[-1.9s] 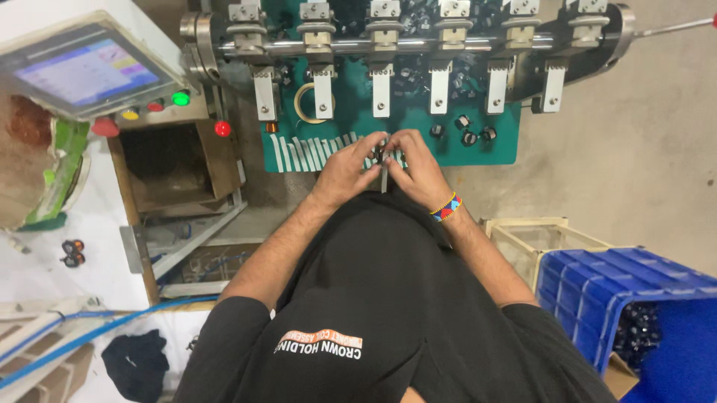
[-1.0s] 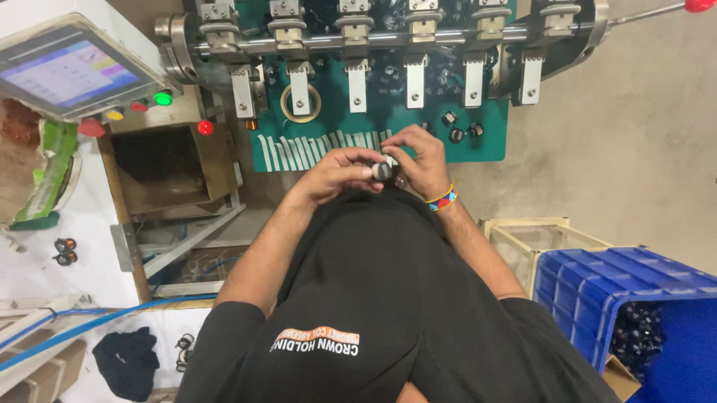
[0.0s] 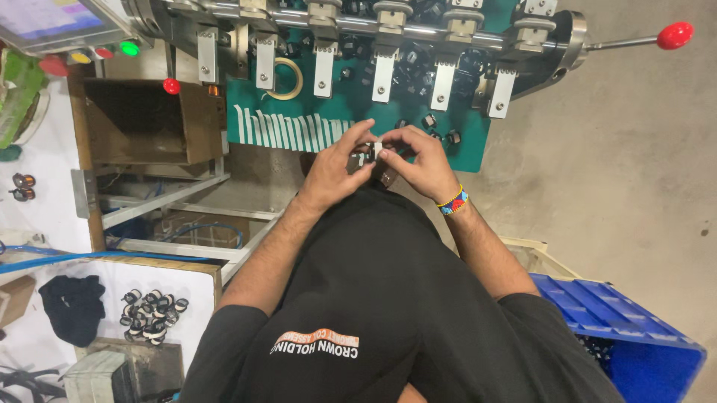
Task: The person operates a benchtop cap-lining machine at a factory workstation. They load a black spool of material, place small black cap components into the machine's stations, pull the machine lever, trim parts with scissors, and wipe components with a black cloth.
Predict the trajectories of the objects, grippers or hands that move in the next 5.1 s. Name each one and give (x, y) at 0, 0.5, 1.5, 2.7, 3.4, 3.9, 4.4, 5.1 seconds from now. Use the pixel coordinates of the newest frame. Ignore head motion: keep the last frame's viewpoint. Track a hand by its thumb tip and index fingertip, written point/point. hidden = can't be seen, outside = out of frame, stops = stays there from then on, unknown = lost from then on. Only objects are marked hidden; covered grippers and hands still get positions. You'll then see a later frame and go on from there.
small black coil bobbin: (367, 153) (345, 157) (405, 127) stops
copper-wound coil bobbin: (213, 90) (213, 90) (213, 90) (348, 131) (311, 144) (288, 135) (283, 137) (358, 155)
white tape strip: hidden hidden (368, 140) (368, 140) (368, 140) (311, 170) (314, 153) (372, 152)
left hand: (369, 167)/(368, 123) (335, 169)/(331, 118) (232, 96)/(236, 94) (347, 141)/(350, 120) (316, 156)/(311, 138) (299, 155)/(299, 124) (296, 150)/(301, 131) (354, 168)/(369, 125)
right hand: (383, 154)/(383, 139) (343, 156)/(343, 144) (265, 121)/(272, 107) (343, 162)/(342, 174) (366, 126)/(367, 113) (309, 154)/(310, 142) (312, 169)/(312, 169) (378, 152)/(379, 144)

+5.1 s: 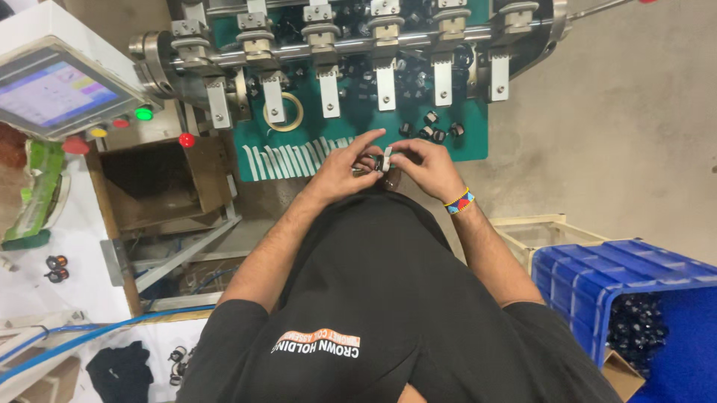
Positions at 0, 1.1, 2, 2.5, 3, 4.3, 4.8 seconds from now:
copper-wound coil bobbin: (379, 162) (409, 161) (422, 135) (422, 135) (422, 135) hidden hidden
white tape strip: (388, 159) (408, 163) hidden hidden hidden hidden hidden
handful of empty black bobbins: hidden hidden hidden hidden hidden (390, 157) (420, 161)
empty black bobbin: hidden hidden hidden hidden hidden (415, 128) (489, 112)
left hand: (376, 177)/(381, 133) (393, 154)/(396, 148) (385, 106)/(368, 62) (330, 72)/(348, 64) (356, 83)/(362, 79) (396, 127)/(404, 139) (426, 135)/(431, 135)
right hand: (395, 157)/(393, 149) (405, 172)/(411, 155) (410, 169)/(416, 160) (418, 231)/(418, 232) (413, 227)/(413, 224) (408, 140)/(413, 124) (484, 118)/(473, 117)

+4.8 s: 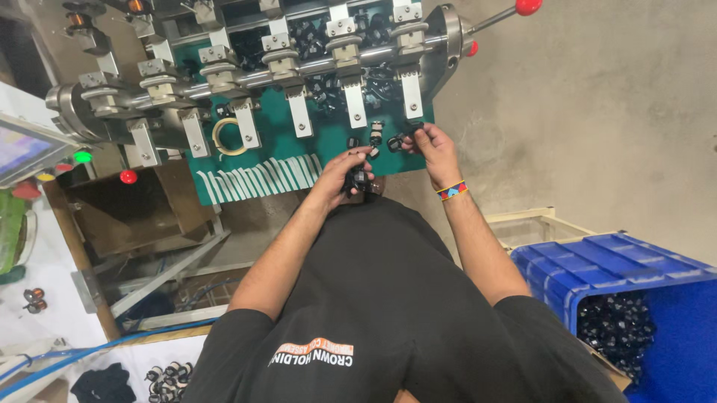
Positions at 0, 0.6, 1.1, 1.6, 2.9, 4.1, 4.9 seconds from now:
handful of empty black bobbins: (357, 179) (354, 178) (326, 192) (325, 188) (321, 190) (295, 193) (251, 191)
empty black bobbin: hidden (361, 157) (328, 173) (323, 172) (365, 135) stops
left hand: (359, 153)/(368, 152) (351, 149)/(367, 158) (327, 154)/(349, 174) (325, 155)/(343, 161) (323, 173)/(331, 165) (299, 181)/(300, 168) (257, 189)/(246, 173)
right hand: (417, 131)/(410, 130) (372, 162)/(371, 144) (351, 157)/(337, 158) (344, 167)/(333, 154) (371, 136)/(373, 131) (321, 134)/(319, 138) (281, 176)/(280, 170)

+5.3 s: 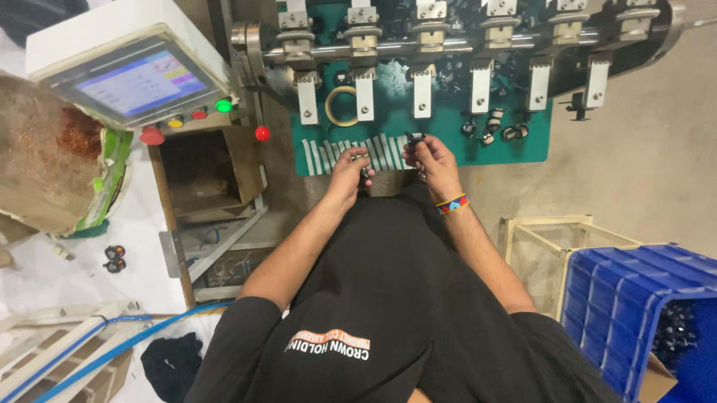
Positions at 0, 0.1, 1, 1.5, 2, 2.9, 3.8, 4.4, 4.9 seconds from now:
empty black bobbin: (416, 140) (413, 137) (420, 124) stops
empty black bobbin: hidden hidden (364, 159) (366, 131) stops
empty black bobbin: hidden hidden hidden (333, 163) (329, 155) (318, 131) (310, 134) stops
bunch of taped coils: (497, 130) (497, 130) (497, 130) (497, 130) (497, 130) (497, 130) (497, 130) (484, 117) (490, 130)
left hand: (370, 155)/(369, 146) (369, 161)/(364, 150) (360, 140)/(363, 148) (339, 160)/(341, 152) (324, 146)/(331, 142) (316, 164)/(322, 166) (289, 204)/(282, 212) (345, 214)/(334, 222) (358, 236)/(348, 247)
right hand: (420, 141)/(413, 140) (421, 134)/(414, 134) (367, 165)/(370, 151) (378, 125)/(369, 134) (353, 146)/(352, 134) (322, 129)/(320, 129) (468, 118)/(505, 93) (457, 127)/(471, 107) (479, 137)/(483, 114)

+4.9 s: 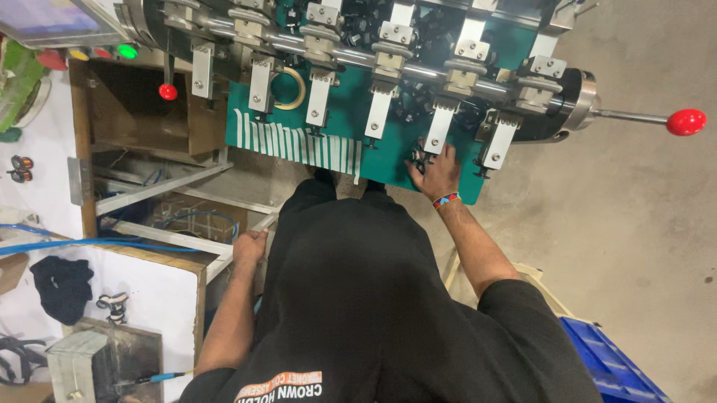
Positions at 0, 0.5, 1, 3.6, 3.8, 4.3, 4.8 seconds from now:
bunch of taped coils: (423, 159) (426, 146) (195, 258) hidden hidden hidden hidden
rotating six-station fixture with red-knob handle: (423, 74) (423, 74) (423, 74) (391, 81) (385, 77) (380, 74) (370, 47)
left hand: (270, 222)/(262, 229) (268, 216)/(263, 222) (230, 255)/(236, 255) (176, 50)/(192, 67) (132, 39)/(167, 30) (101, 30)/(162, 39) (13, 120)/(10, 127)
right hand: (409, 162)/(419, 141) (406, 151)/(407, 139) (203, 265)/(189, 257) (588, 149)/(597, 153) (618, 170)/(604, 167) (639, 84)/(594, 56) (440, 173)/(441, 187)

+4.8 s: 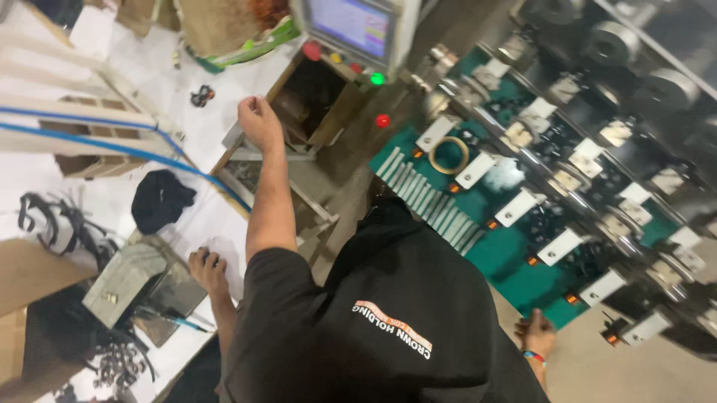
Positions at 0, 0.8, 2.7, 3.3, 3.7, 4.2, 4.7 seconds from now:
black cloth: (161, 199) (161, 199) (354, 187) (369, 176) (373, 182) (350, 184) (390, 202)
left hand: (257, 81)/(249, 83) (177, 183)/(192, 183) (366, 201)/(355, 192) (364, 215)/(383, 193) (393, 230)/(385, 190) (363, 204)/(363, 194) (415, 259)/(420, 223)
right hand: (540, 297)/(531, 307) (435, 225)/(443, 226) (354, 264)/(367, 212) (380, 207)/(391, 187) (379, 194)/(364, 193) (363, 243)/(353, 225) (387, 224)/(382, 204)

